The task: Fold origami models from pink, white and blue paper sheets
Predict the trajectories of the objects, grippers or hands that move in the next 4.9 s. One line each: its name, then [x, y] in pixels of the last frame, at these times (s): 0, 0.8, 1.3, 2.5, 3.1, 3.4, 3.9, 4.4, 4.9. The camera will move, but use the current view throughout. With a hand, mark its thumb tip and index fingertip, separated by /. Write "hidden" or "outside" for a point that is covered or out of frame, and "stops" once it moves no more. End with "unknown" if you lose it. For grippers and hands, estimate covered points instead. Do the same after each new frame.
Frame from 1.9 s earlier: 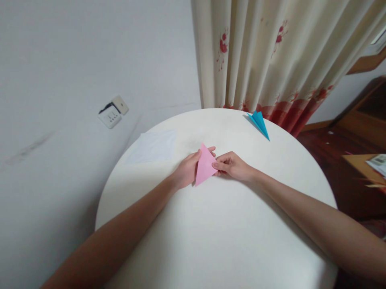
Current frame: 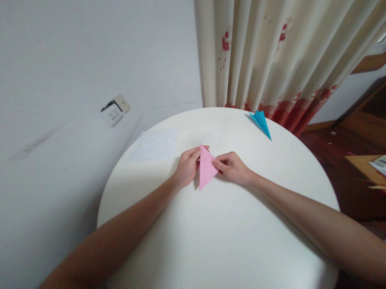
pink origami paper: [206, 167] [207, 166] [207, 171] [208, 173] [210, 162] [211, 160] [222, 144] [213, 154] [209, 154]
left hand: [203, 149]/[208, 149] [208, 153]/[212, 161] [206, 151]/[207, 153] [208, 153]/[203, 164] [211, 154]/[209, 166] [211, 156]/[209, 168] [214, 161]/[213, 170] [208, 151]/[213, 159] [205, 152]/[206, 162]
right hand: [212, 162]/[220, 173] [212, 161]/[221, 173] [210, 165]/[221, 174] [212, 166]/[225, 174] [214, 158]/[223, 168] [216, 156]/[221, 166] [229, 142]/[230, 154] [218, 150]/[223, 161] [222, 149]/[222, 147]

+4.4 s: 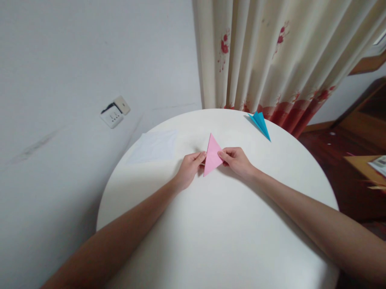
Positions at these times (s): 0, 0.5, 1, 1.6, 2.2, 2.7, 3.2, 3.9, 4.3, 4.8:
pink origami paper: [213, 156] [209, 155] [214, 154] [216, 157] [213, 160] [210, 166] [212, 169] [212, 166] [212, 162] [209, 160]
left hand: [208, 153]/[213, 160] [205, 154]/[206, 163] [212, 159]/[217, 158] [213, 162]/[219, 161] [212, 162]/[215, 155] [210, 164]/[213, 160] [208, 163]/[214, 156] [206, 162]/[212, 151] stops
right hand: [218, 152]/[223, 163] [222, 150]/[222, 148] [212, 159]/[215, 163] [213, 160]/[222, 162] [213, 163]/[220, 166] [216, 168]/[221, 169] [218, 166]/[222, 170] [221, 163]/[225, 166] [220, 158]/[211, 153] [215, 158]/[211, 153]

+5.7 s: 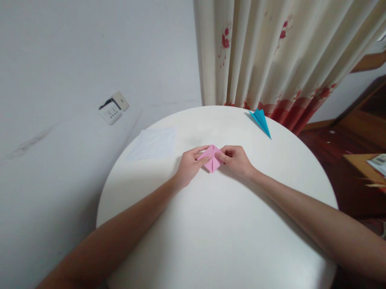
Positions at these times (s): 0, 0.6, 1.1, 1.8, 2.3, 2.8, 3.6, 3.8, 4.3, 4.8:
pink origami paper: [212, 158] [208, 158] [206, 155] [204, 155] stops
left hand: [212, 156]/[210, 146] [206, 150]/[206, 157] [207, 150]/[206, 151] [204, 150]/[203, 153] [202, 150]/[198, 156] [205, 149]/[203, 150] [210, 153]/[208, 152] [209, 153]/[207, 151] [203, 145]/[206, 149] [194, 141]/[206, 144]
right hand: [217, 154]/[217, 158] [211, 156]/[215, 160] [209, 160]/[214, 168] [207, 162]/[211, 176] [202, 171]/[210, 178] [207, 167]/[210, 178] [210, 164]/[211, 176] [209, 163]/[210, 176] [208, 161]/[208, 172] [208, 161]/[208, 172]

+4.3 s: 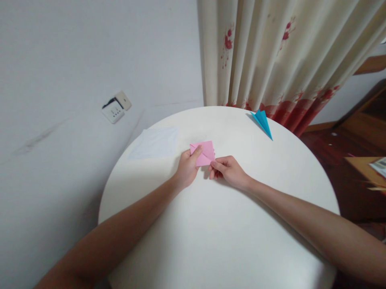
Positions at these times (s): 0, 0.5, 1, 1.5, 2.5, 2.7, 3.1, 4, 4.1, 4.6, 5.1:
pink origami paper: [203, 153] [203, 154] [204, 153] [204, 153] [211, 149] [214, 153] [213, 152] [215, 150] [215, 150] [212, 152] [213, 154]
left hand: [204, 146]/[207, 150] [195, 141]/[207, 145] [197, 142]/[209, 145] [206, 148]/[207, 151] [211, 153]/[211, 158] [214, 156]/[214, 160] [213, 156]/[206, 142] [217, 163]/[214, 147] [216, 163]/[213, 147] [205, 147]/[209, 149] [207, 150]/[209, 151]
right hand: [209, 162]/[209, 173] [210, 162]/[209, 173] [210, 161]/[211, 171] [211, 161]/[211, 171] [218, 151]/[217, 152] [221, 148]/[221, 145] [222, 149]/[222, 146] [225, 149]/[220, 146] [223, 149]/[219, 146] [221, 152]/[216, 149] [221, 150]/[222, 153]

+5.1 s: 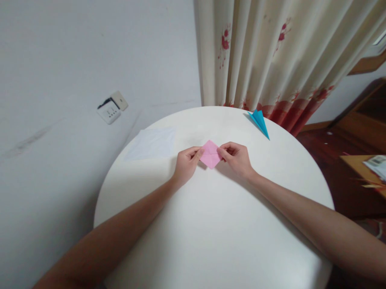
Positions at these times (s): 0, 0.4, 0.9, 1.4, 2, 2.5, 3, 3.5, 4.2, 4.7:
pink origami paper: [210, 154] [211, 155] [210, 156] [208, 160] [209, 166] [208, 168] [208, 168] [208, 167] [204, 161] [205, 163]
left hand: [204, 150]/[207, 151] [205, 151]/[208, 150] [207, 153]/[208, 148] [211, 156]/[210, 155] [213, 158]/[211, 162] [211, 156]/[210, 164] [212, 156]/[210, 164] [212, 156]/[210, 163] [202, 148]/[201, 157] [206, 151]/[205, 158]
right hand: [218, 150]/[219, 153] [218, 150]/[218, 150] [217, 151]/[219, 152] [213, 156]/[216, 156] [213, 159]/[219, 168] [212, 160]/[220, 169] [212, 161]/[219, 169] [212, 160]/[219, 168] [215, 154]/[220, 165] [213, 156]/[213, 153]

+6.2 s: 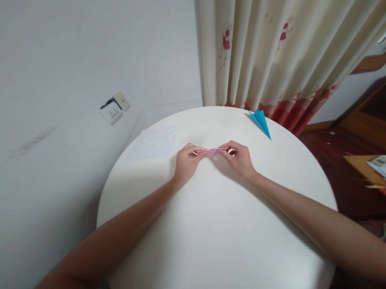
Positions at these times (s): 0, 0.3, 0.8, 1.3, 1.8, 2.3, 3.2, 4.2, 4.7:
pink origami paper: [212, 151] [213, 156] [215, 162] [211, 152] [214, 149] [221, 142] [209, 154] [208, 158] [212, 152]
left hand: [208, 152]/[207, 150] [213, 157]/[213, 157] [216, 161]/[215, 165] [212, 155]/[212, 159] [213, 156]/[212, 165] [205, 150]/[208, 156] [212, 156]/[205, 166] [206, 148]/[212, 157] [208, 151]/[213, 161]
right hand: [219, 150]/[218, 151] [218, 152]/[219, 155] [222, 146]/[223, 158] [214, 156]/[218, 166] [218, 152]/[220, 161] [226, 144]/[226, 154] [213, 157]/[219, 166] [212, 159]/[218, 168] [215, 153]/[218, 163]

